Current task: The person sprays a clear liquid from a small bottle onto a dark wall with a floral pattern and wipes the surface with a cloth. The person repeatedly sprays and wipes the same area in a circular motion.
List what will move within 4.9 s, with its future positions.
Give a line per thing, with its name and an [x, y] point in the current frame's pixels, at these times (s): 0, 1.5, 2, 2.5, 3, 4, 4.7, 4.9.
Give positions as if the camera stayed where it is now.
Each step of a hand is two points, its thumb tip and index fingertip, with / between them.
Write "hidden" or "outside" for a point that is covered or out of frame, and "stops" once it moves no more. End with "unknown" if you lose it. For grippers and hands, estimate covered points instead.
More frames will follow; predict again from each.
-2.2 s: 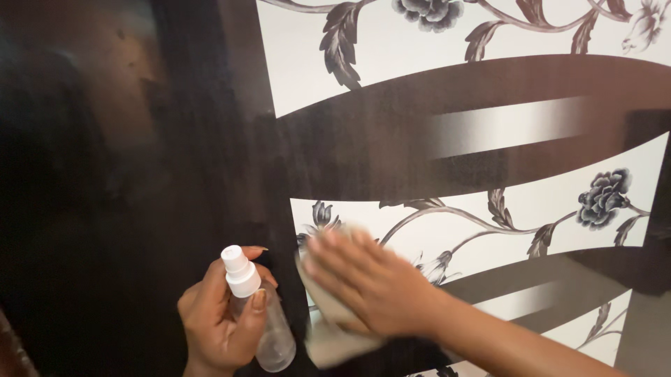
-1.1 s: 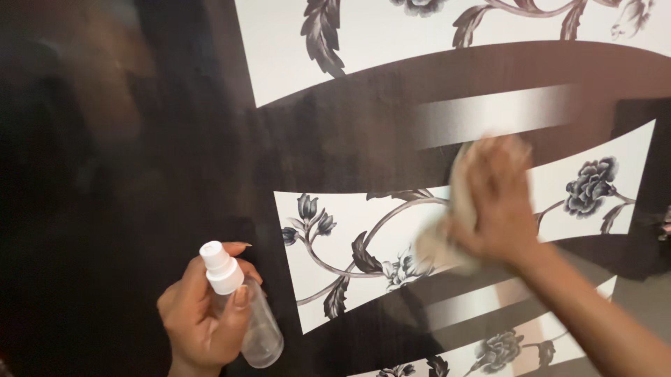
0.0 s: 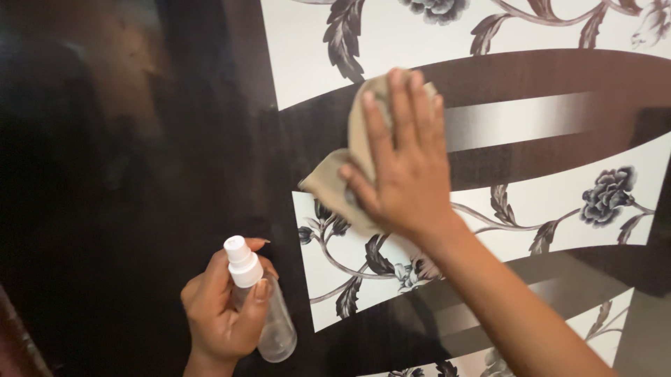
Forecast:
small clear spray bottle: [262, 301] [259, 301] [266, 302] [276, 298] [290, 307] [249, 306] [253, 313] [260, 303]
beige cleaning cloth: [367, 162] [479, 205] [337, 233] [459, 233] [468, 138] [494, 154] [427, 184] [414, 137]
left hand: [263, 272]/[260, 246] [258, 271]/[255, 248] [267, 272]/[263, 247] [270, 263]/[265, 243] [294, 278]/[286, 259] [257, 276]/[253, 258] [260, 281]/[256, 264] [245, 272]/[249, 256]
right hand: [342, 164]/[371, 92] [459, 200]/[501, 151] [320, 247]/[326, 184] [415, 258]/[469, 176] [459, 133]/[473, 97] [492, 143]/[507, 98] [411, 203]/[414, 155] [397, 153]/[438, 87]

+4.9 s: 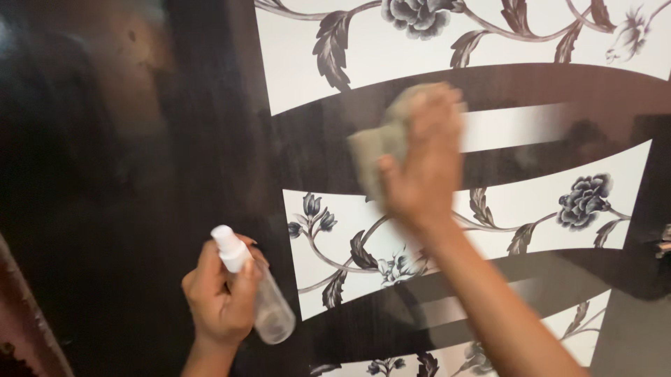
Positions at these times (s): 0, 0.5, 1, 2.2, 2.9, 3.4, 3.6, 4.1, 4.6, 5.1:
small clear spray bottle: [255, 286] [326, 247] [359, 232] [487, 306] [474, 314] [485, 272] [504, 160] [481, 132] stops
beige cleaning cloth: [396, 141] [333, 191] [352, 189] [348, 223] [269, 193] [248, 256] [210, 220] [259, 224] [280, 272] [363, 304]
left hand: [243, 258]/[246, 244] [304, 212]/[309, 218] [369, 207]/[348, 194] [390, 224]/[384, 173] [343, 194]/[296, 128] [308, 257]/[278, 200] [275, 201]/[214, 154] [315, 199]/[244, 162] [331, 261]/[302, 211] [406, 341]/[408, 282]
right hand: [382, 155]/[417, 97] [334, 276]/[325, 211] [350, 247]/[365, 191] [466, 310]/[498, 274] [452, 322]/[485, 285] [461, 282]/[488, 247] [478, 180]/[509, 124] [462, 146]/[481, 103] stops

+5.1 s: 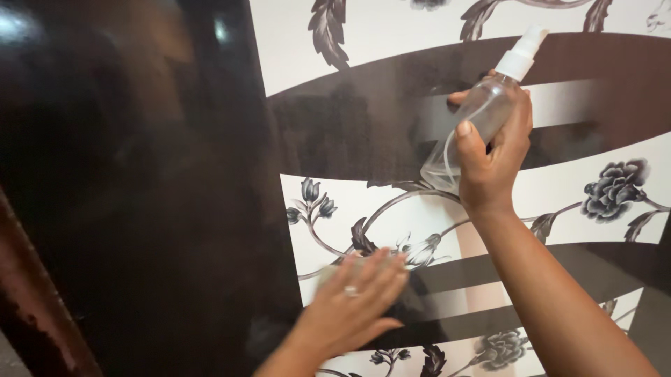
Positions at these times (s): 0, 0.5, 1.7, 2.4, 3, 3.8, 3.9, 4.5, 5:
beige cleaning cloth: [356, 288] [314, 200] [216, 187] [202, 222] [293, 285] [242, 275] [196, 233] [281, 285] [383, 245]
left hand: [398, 327]/[402, 268] [379, 210]/[335, 146] [257, 177]/[218, 126] [283, 234]/[211, 173] [350, 325]/[340, 244] [305, 308]/[282, 231] [283, 251]/[222, 174] [349, 320]/[328, 238] [435, 283]/[431, 203]
right hand: [462, 125]/[487, 85] [468, 123]/[487, 88] [469, 126]/[486, 90] [464, 134]/[482, 89] [467, 136]/[483, 95] stops

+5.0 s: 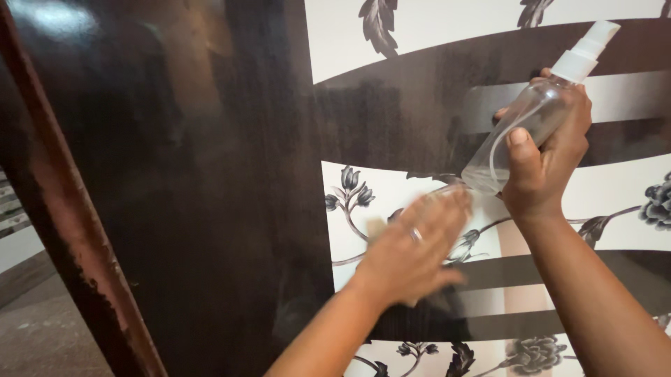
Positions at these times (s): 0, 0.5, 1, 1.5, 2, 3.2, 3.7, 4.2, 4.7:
beige cleaning cloth: [414, 241] [173, 227] [397, 227] [202, 214] [397, 257] [278, 206] [386, 288] [175, 211] [357, 269]
left hand: [467, 284]/[470, 200] [209, 202]/[117, 183] [456, 243]/[418, 169] [246, 191]/[164, 155] [428, 266]/[436, 212] [328, 207]/[311, 153] [423, 303]/[439, 260] [199, 188]/[131, 163] [397, 261]/[389, 222]

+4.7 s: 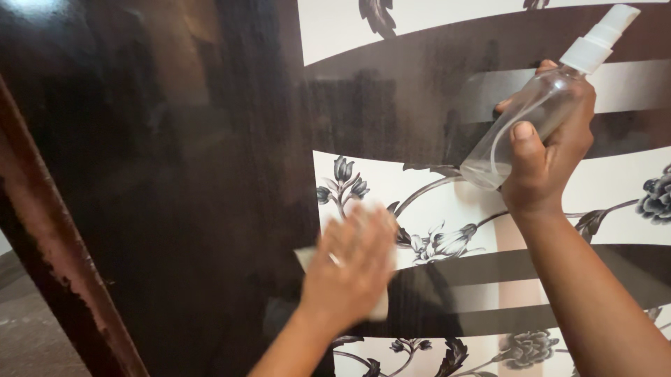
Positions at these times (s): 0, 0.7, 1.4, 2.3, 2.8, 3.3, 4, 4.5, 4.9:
small clear spray bottle: [543, 102] [544, 100] [540, 106] [346, 193] [253, 185] [222, 195] [228, 202] stops
beige cleaning cloth: [348, 264] [370, 223] [340, 194] [351, 200] [330, 208] [359, 234] [373, 276] [329, 181] [453, 188]
left hand: [390, 256]/[382, 216] [411, 231]/[411, 182] [397, 198]/[383, 140] [363, 205]/[348, 148] [264, 175]/[256, 147] [231, 186]/[189, 127] [239, 193]/[208, 138] [238, 193]/[206, 140] [232, 193]/[206, 142]
right hand: [523, 125]/[545, 74] [524, 125]/[544, 76] [518, 134]/[542, 79] [325, 217]/[353, 157] [311, 230]/[314, 169] [327, 255]/[324, 198] [341, 303]/[328, 239] [281, 191]/[300, 113] [411, 198]/[429, 123]

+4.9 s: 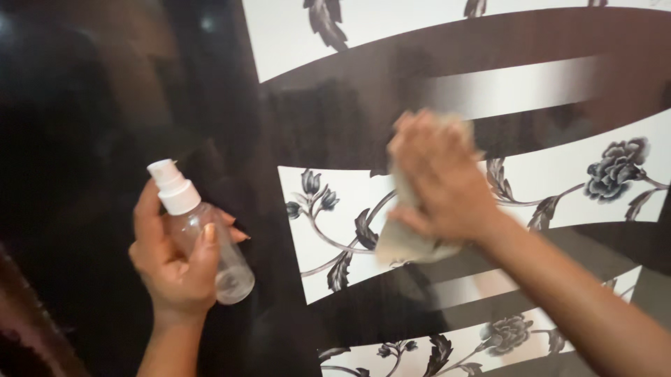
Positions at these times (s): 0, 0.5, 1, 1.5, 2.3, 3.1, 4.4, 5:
small clear spray bottle: [201, 232] [204, 235] [206, 239] [208, 235] [205, 233] [205, 246] stops
beige cleaning cloth: [428, 194] [319, 203] [428, 119] [340, 248] [290, 195] [502, 172] [320, 193] [377, 137]
left hand: [205, 222]/[173, 172] [212, 220]/[174, 173] [212, 223]/[177, 176] [216, 219]/[181, 174] [215, 224]/[176, 173] [216, 232]/[186, 184] [209, 238]/[176, 189] [209, 237]/[179, 187]
right hand: [389, 207]/[398, 133] [272, 229]/[278, 146] [386, 120]/[426, 34] [303, 286]/[275, 215] [259, 193]/[255, 132] [481, 137]/[532, 85] [286, 210]/[285, 137] [342, 119]/[378, 40]

